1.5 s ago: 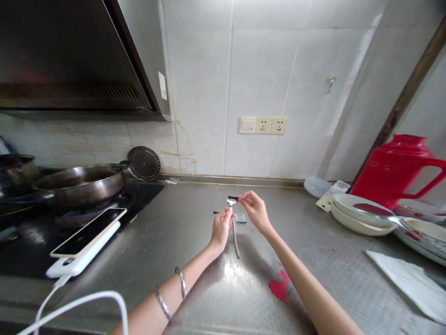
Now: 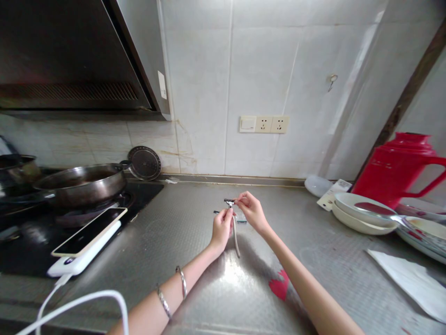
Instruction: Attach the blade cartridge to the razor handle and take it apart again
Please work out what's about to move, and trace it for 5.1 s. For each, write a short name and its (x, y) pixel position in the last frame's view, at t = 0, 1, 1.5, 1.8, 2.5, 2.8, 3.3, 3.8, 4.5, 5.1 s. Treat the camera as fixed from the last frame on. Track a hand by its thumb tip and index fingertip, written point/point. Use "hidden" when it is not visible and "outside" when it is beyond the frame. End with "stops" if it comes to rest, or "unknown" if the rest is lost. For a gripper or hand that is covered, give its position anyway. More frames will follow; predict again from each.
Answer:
dark razor blade cartridge: (229, 200) (230, 201) (229, 201) (230, 200) (230, 200) (230, 200) (231, 200) (233, 201) (216, 193) (226, 211)
left hand: (232, 209)/(235, 217) (232, 209)/(235, 217) (232, 209)/(235, 217) (232, 209)/(234, 216) (232, 209)/(235, 217) (233, 209)/(235, 217) (233, 208)/(235, 216) (232, 209)/(238, 214) (224, 202)/(225, 207) (217, 203)/(218, 209)
right hand: (236, 201)/(239, 202) (237, 201)/(242, 202) (237, 200)/(243, 201) (237, 200)/(242, 201) (237, 202)/(244, 204) (237, 202)/(244, 205) (237, 202)/(244, 204) (241, 196)/(241, 197) (222, 219)/(228, 225) (229, 225)/(231, 233)

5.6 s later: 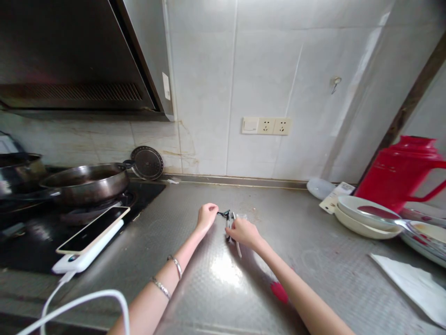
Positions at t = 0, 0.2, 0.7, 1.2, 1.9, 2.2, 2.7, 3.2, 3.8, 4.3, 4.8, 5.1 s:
black and silver razor handle: (228, 226) (227, 228) (228, 228) (228, 228) (228, 228) (228, 228) (228, 228) (228, 228) (228, 224) (233, 212) (265, 217) (293, 225)
dark razor blade cartridge: (229, 214) (228, 214) (227, 213) (227, 213) (227, 213) (227, 213) (227, 213) (226, 212) (226, 210) (231, 198) (258, 201) (283, 211)
dark razor blade cartridge with teal strip: (220, 213) (220, 213) (220, 213) (217, 212) (233, 211) (233, 211) (242, 217) stops
left hand: (217, 208)/(220, 209) (215, 210)/(219, 209) (217, 212)/(219, 213) (215, 211)/(216, 214) (231, 211)/(231, 216) (231, 210)/(231, 215) (229, 220)/(224, 229) (232, 228)/(226, 232) (230, 225)/(226, 229) (236, 218)/(231, 220) (242, 230)/(234, 235) (241, 234)/(234, 237)
right hand: (229, 229)/(233, 236) (232, 225)/(235, 234) (248, 213)/(249, 222) (251, 212)/(253, 222) (238, 212)/(233, 209) (238, 212)/(234, 211) (248, 217)/(246, 217) (246, 219)/(245, 218) (245, 212)/(243, 214) (232, 212)/(233, 212) (263, 213)/(262, 217) (293, 222)/(292, 228)

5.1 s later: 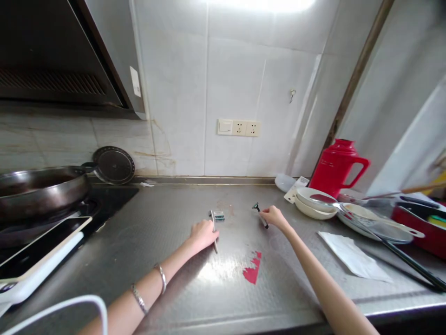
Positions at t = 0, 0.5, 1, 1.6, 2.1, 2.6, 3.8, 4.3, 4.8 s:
dark razor blade cartridge with teal strip: (220, 217) (220, 217) (220, 217) (220, 217) (220, 216) (233, 219) (277, 215) stops
beige toothbrush: (214, 231) (213, 227) (233, 222) (276, 220) (273, 223) stops
clear plastic cartridge case: (220, 216) (220, 216) (220, 216) (220, 216) (220, 216) (233, 219) (277, 215) stops
left hand: (217, 231)/(212, 235) (213, 226)/(211, 230) (234, 223)/(230, 224) (215, 218)/(213, 207) (217, 220)/(218, 208) (231, 226)/(232, 209) (213, 221)/(216, 213) (212, 222)/(215, 215) (209, 224)/(212, 217)
right hand: (262, 215)/(262, 219) (264, 216)/(263, 219) (228, 213)/(230, 209) (274, 214)/(273, 220) (271, 217)/(270, 220) (251, 227)/(243, 208) (283, 222)/(274, 210) (275, 212)/(274, 209) (265, 222)/(264, 222)

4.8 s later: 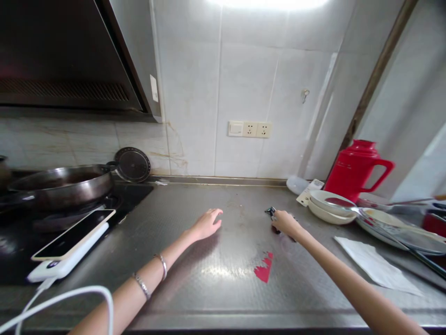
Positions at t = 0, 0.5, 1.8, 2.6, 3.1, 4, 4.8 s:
black and silver razor handle: (274, 222) (274, 220) (276, 223) (276, 223) (276, 222) (249, 206) (227, 216)
dark razor blade cartridge: (268, 210) (268, 210) (269, 211) (269, 211) (269, 210) (242, 195) (222, 201)
left hand: (220, 221)/(224, 215) (210, 219)/(214, 213) (183, 215)/(182, 210) (183, 215)/(182, 209) (182, 215)/(182, 209) (218, 206)/(217, 212) (229, 210)/(227, 218)
right hand: (276, 222)/(275, 223) (276, 220)/(275, 221) (252, 218)/(251, 217) (252, 219)/(250, 217) (276, 216)/(273, 215) (255, 210)/(251, 209) (231, 216)/(231, 213)

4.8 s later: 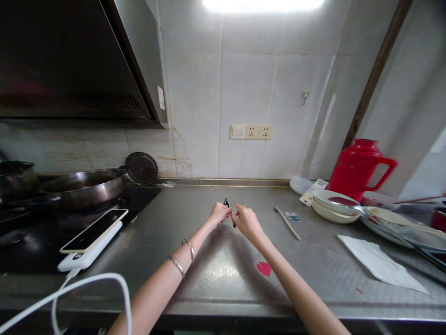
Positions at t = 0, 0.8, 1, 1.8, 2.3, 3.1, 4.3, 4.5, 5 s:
black and silver razor handle: (231, 215) (216, 217) stops
dark razor blade cartridge: (226, 201) (216, 205) stops
dark razor blade cartridge with teal strip: (293, 217) (293, 217) (293, 217) (293, 217) (293, 217) hidden (259, 212) (241, 213) (234, 214)
beige toothbrush: (287, 222) (285, 221) (286, 221) (257, 218) (227, 220) stops
clear plastic cartridge case: (293, 217) (293, 217) (293, 217) (293, 217) (293, 217) hidden (259, 212) (241, 212) (233, 213)
left hand: (232, 209)/(230, 217) (218, 214)/(216, 215) (218, 215)/(215, 218) (218, 218)/(215, 221) (218, 216)/(215, 220) (217, 213)/(214, 220) (211, 210)/(211, 216) (211, 211)/(210, 216) (216, 216)/(213, 220)
right hand: (234, 214)/(234, 212) (278, 215)/(276, 212) (283, 217)/(282, 216) (256, 216)/(256, 221) (227, 218)/(226, 219) (271, 210)/(272, 204) (257, 215)/(258, 202) (238, 216)/(239, 203) (230, 218)/(232, 204)

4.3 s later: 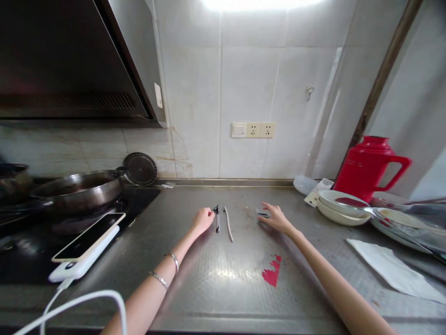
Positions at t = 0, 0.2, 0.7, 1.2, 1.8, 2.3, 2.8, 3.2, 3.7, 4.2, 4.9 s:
black and silver razor handle: (217, 221) (217, 221) (217, 220) (218, 221) (218, 221) (218, 221) (218, 221) (218, 221) (218, 221) (218, 221) (212, 212)
dark razor blade cartridge with teal strip: (263, 214) (243, 215) (236, 216) stops
clear plastic cartridge case: (263, 214) (243, 214) (235, 215) stops
left hand: (212, 213)/(212, 218) (212, 213)/(211, 219) (218, 219)/(214, 223) (205, 210)/(203, 212) (197, 211)/(193, 206) stops
right hand: (261, 217)/(261, 204) (241, 219)/(241, 204) (232, 221)/(234, 206) (254, 211)/(253, 203) (267, 215)/(264, 212) stops

